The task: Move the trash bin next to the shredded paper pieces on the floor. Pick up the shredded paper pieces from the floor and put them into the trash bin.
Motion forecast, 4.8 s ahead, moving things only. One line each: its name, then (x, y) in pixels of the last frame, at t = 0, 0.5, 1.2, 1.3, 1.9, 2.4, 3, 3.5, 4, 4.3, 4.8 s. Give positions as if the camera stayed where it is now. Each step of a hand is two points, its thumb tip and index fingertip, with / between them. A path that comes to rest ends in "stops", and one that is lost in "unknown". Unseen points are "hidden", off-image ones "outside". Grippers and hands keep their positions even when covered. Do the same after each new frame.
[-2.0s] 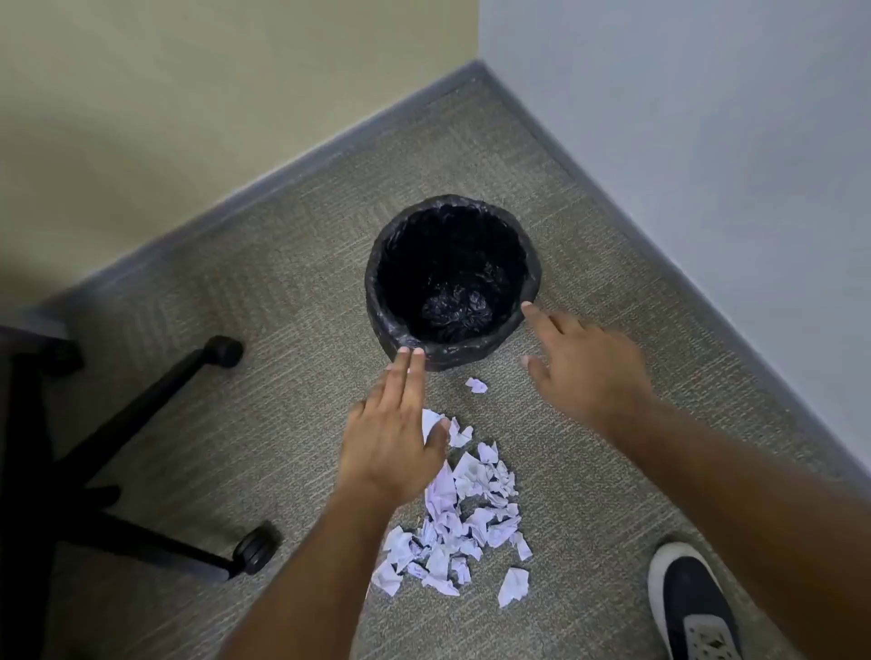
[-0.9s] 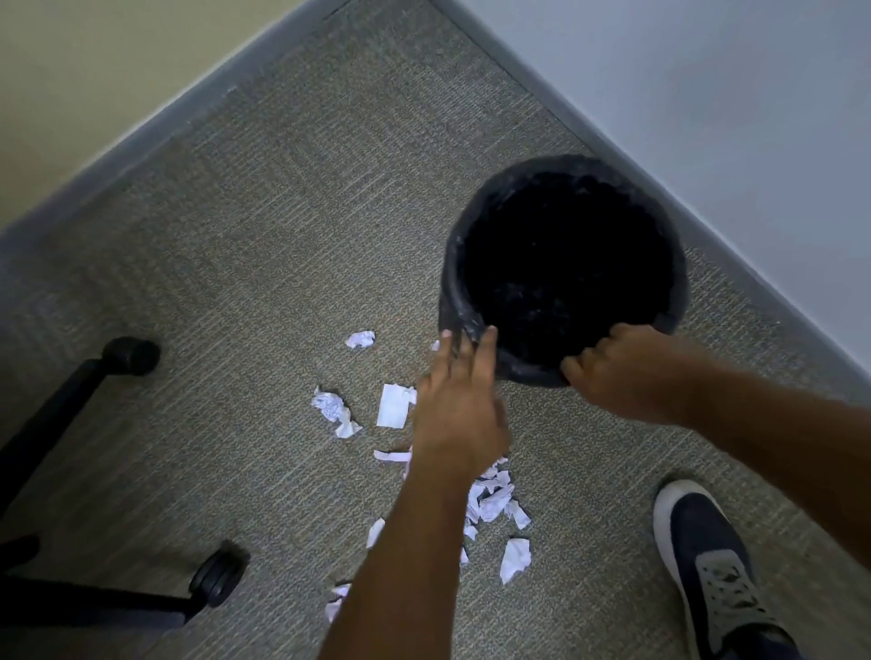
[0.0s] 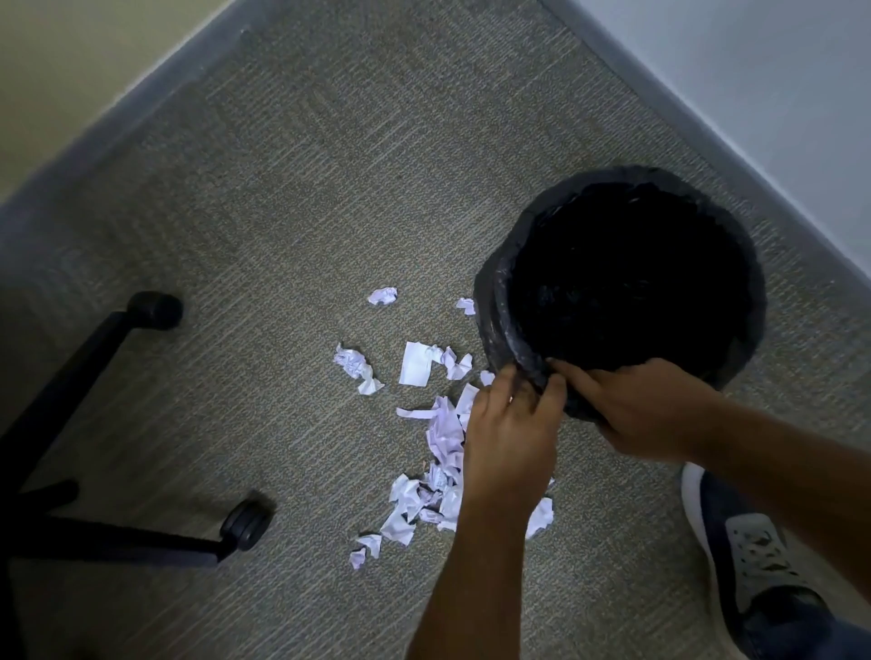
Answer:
black-lined trash bin: (622, 293) (615, 290) (615, 290) (615, 289) (621, 283) (622, 289) (622, 287) (589, 287) (272, 360) (201, 438) (203, 449)
long crumpled paper with a tail: (444, 427) (444, 427) (443, 369) (439, 366) (577, 304) (250, 435) stops
left hand: (539, 415)/(551, 380) (468, 469)/(446, 415) (450, 403)/(453, 391) (450, 396)/(450, 386) (607, 348)/(604, 302) (547, 385)/(543, 371) (524, 370)/(515, 375) (494, 341)/(464, 309) (154, 413)/(141, 413) (114, 512)/(109, 520) (120, 536)/(110, 540)
right hand: (590, 415)/(553, 351) (580, 415)/(535, 350) (587, 409)/(536, 351) (588, 407)/(535, 350) (606, 412)/(594, 393) (613, 423)/(551, 367) (595, 410)/(539, 355) (613, 412)/(560, 367) (399, 432)/(368, 422) (333, 442)/(327, 432) (382, 457)/(309, 412)

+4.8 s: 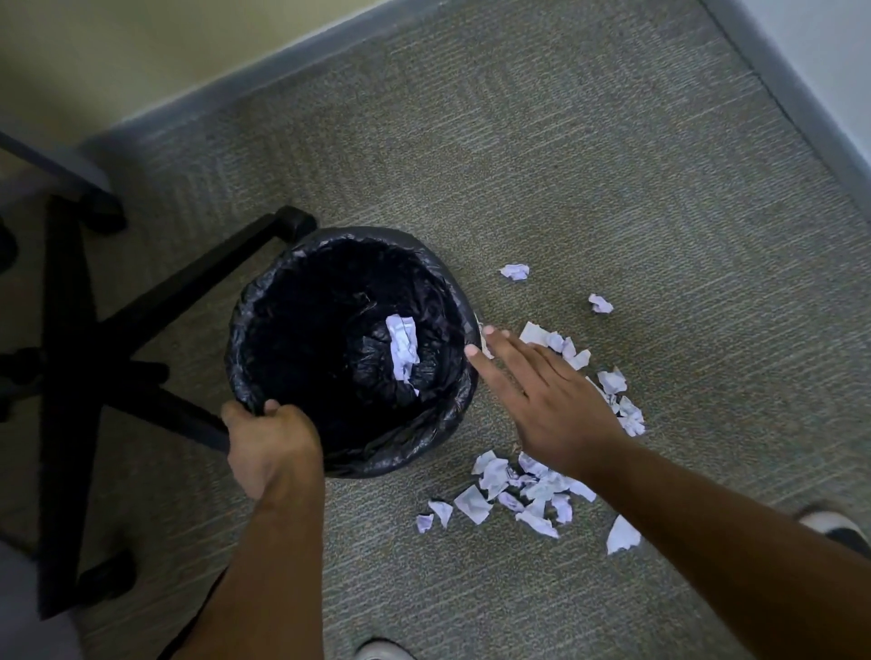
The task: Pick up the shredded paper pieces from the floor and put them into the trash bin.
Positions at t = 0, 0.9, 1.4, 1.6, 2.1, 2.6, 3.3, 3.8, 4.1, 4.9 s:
black-lined trash bin: (354, 351) (353, 355) (354, 358) (354, 358) (354, 404) (353, 435) (369, 433) (365, 431) (378, 423) (374, 431)
small white paper scrap: hidden hidden hidden (500, 323) (427, 346) (372, 447) (372, 447) (372, 447) (372, 447) hidden
twisted crumpled paper scrap: (469, 325) (469, 325) (469, 325) (469, 325) (469, 325) (469, 325) (477, 329) (484, 332) (515, 319) (371, 476)
left hand: (263, 408)/(246, 411) (323, 412)/(259, 356) (324, 415)/(254, 356) (321, 420)/(253, 356) (319, 464)/(254, 420) (325, 407)/(253, 356) (324, 440)/(260, 363) (316, 433)/(262, 358) (332, 441)/(261, 362) (350, 468)/(256, 400)

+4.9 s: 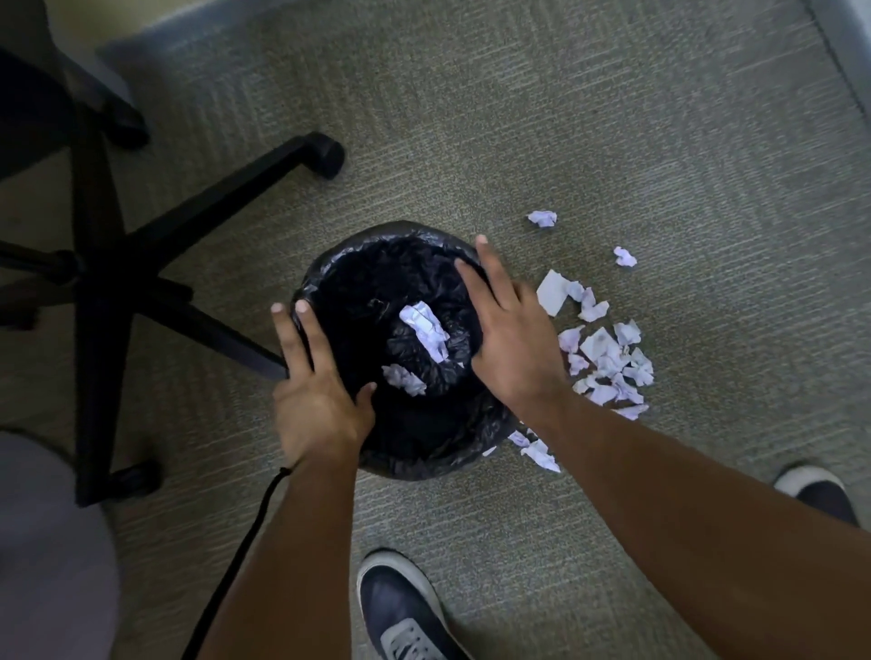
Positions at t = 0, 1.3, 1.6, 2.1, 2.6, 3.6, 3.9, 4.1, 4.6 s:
black-lined trash bin: (406, 350) (403, 351) (405, 349) (408, 355) (402, 346) (380, 317) stops
crumpled white paper piece: hidden hidden hidden (564, 400) (610, 354) (415, 363) stops
left hand: (379, 384)/(297, 308) (509, 438)/(472, 425) (514, 438)/(468, 425) (513, 440)/(469, 438) (508, 429)/(468, 424) (439, 432)/(425, 420) (438, 430)/(420, 419) stops
right hand: (492, 346)/(468, 258) (482, 299)/(501, 238) (558, 413)/(556, 365) (550, 450)/(541, 413) (582, 398)/(583, 379) (548, 420)/(530, 392) (546, 425)/(524, 393) (545, 421)/(524, 391) (535, 410)/(520, 388)

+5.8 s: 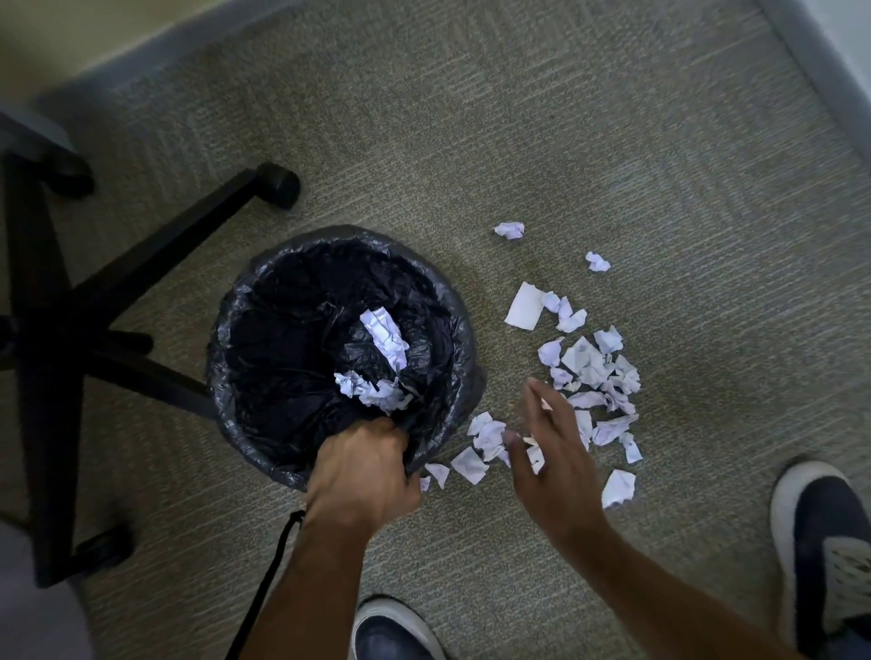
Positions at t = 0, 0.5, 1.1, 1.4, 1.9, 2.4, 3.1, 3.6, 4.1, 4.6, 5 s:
right hand: (514, 428)/(529, 383) (544, 375)/(537, 371) (516, 409)/(505, 403) (528, 425)/(519, 424) (521, 417)/(515, 419) (533, 373)/(530, 377) (484, 317)/(489, 315) (528, 417)/(519, 427) (531, 434)/(522, 435) (520, 426)/(510, 424) (522, 433)/(511, 430)

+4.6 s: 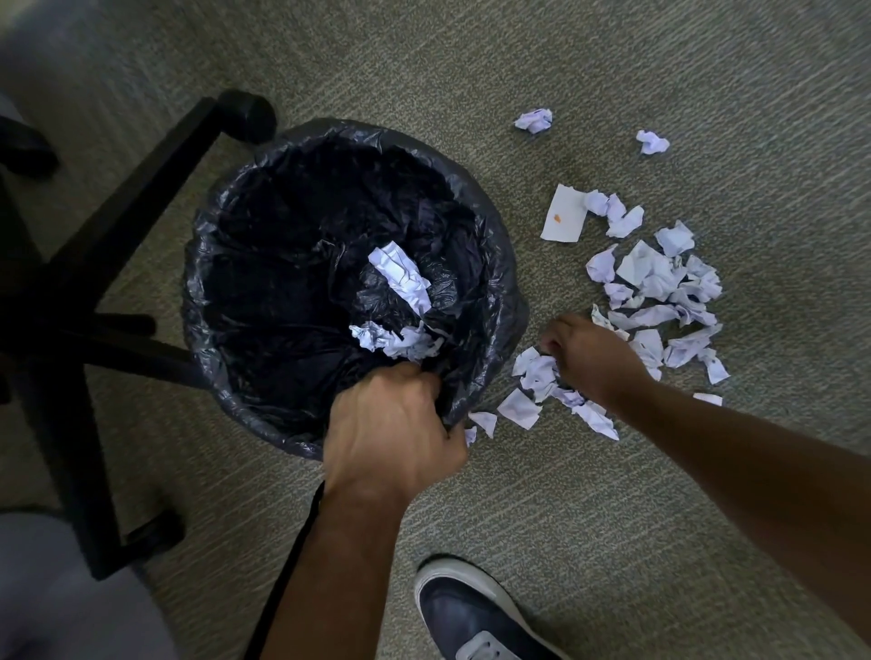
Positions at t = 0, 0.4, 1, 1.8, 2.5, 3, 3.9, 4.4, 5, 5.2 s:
flat rectangular paper piece: (565, 214) (565, 214) (565, 214) (565, 214) (553, 219) (561, 173) (430, 306) stops
bunch of crumpled paper scraps: (615, 212) (615, 212) (615, 212) (615, 212) (615, 212) (615, 212) (594, 233) (583, 244) (502, 148) (413, 245)
tiny orange crumb: (557, 218) (557, 218) (557, 218) (557, 218) (545, 220) (543, 172) hidden hidden hidden hidden
right hand: (573, 358)/(561, 358) (577, 367)/(563, 365) (517, 255)/(516, 260) (579, 229)/(580, 245) (565, 235)/(574, 247) (560, 206)/(562, 220) (563, 181)/(585, 155) (605, 259)/(581, 248) (492, 141)/(501, 86) (423, 194)/(411, 130)

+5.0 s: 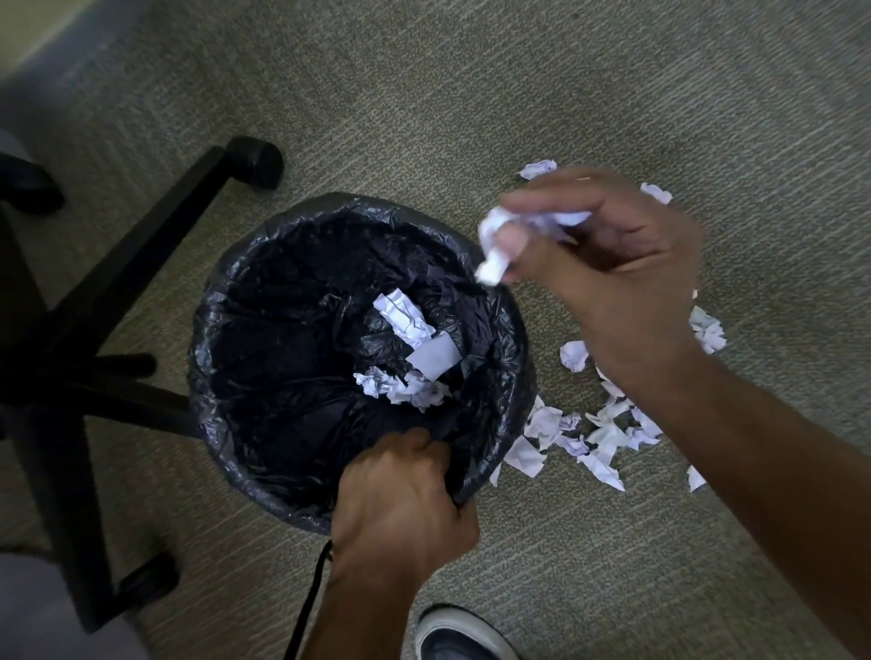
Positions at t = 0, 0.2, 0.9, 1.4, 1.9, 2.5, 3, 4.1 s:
bunch of crumpled paper scraps: (517, 238) (426, 327) (449, 332) stops
small oblong paper wad: (539, 169) (539, 169) (539, 169) (537, 174) (580, 201) (629, 233) (593, 268) hidden
small crumpled paper wad: (656, 193) (656, 193) (656, 193) (656, 193) (656, 193) (628, 213) (588, 242) hidden
left hand: (466, 496)/(438, 500) (466, 492)/(438, 500) (464, 494)/(441, 495) (460, 516)/(441, 496) (456, 509)/(439, 499) (462, 496)/(440, 496) (472, 485)/(439, 463) (468, 482)/(453, 460)
right hand: (508, 236)/(518, 185) (440, 293)/(430, 233) (556, 232)/(537, 175) (563, 267)/(513, 172) (569, 243)/(564, 212) (645, 241)/(647, 224) (577, 270)/(576, 258) (642, 437)/(633, 382)

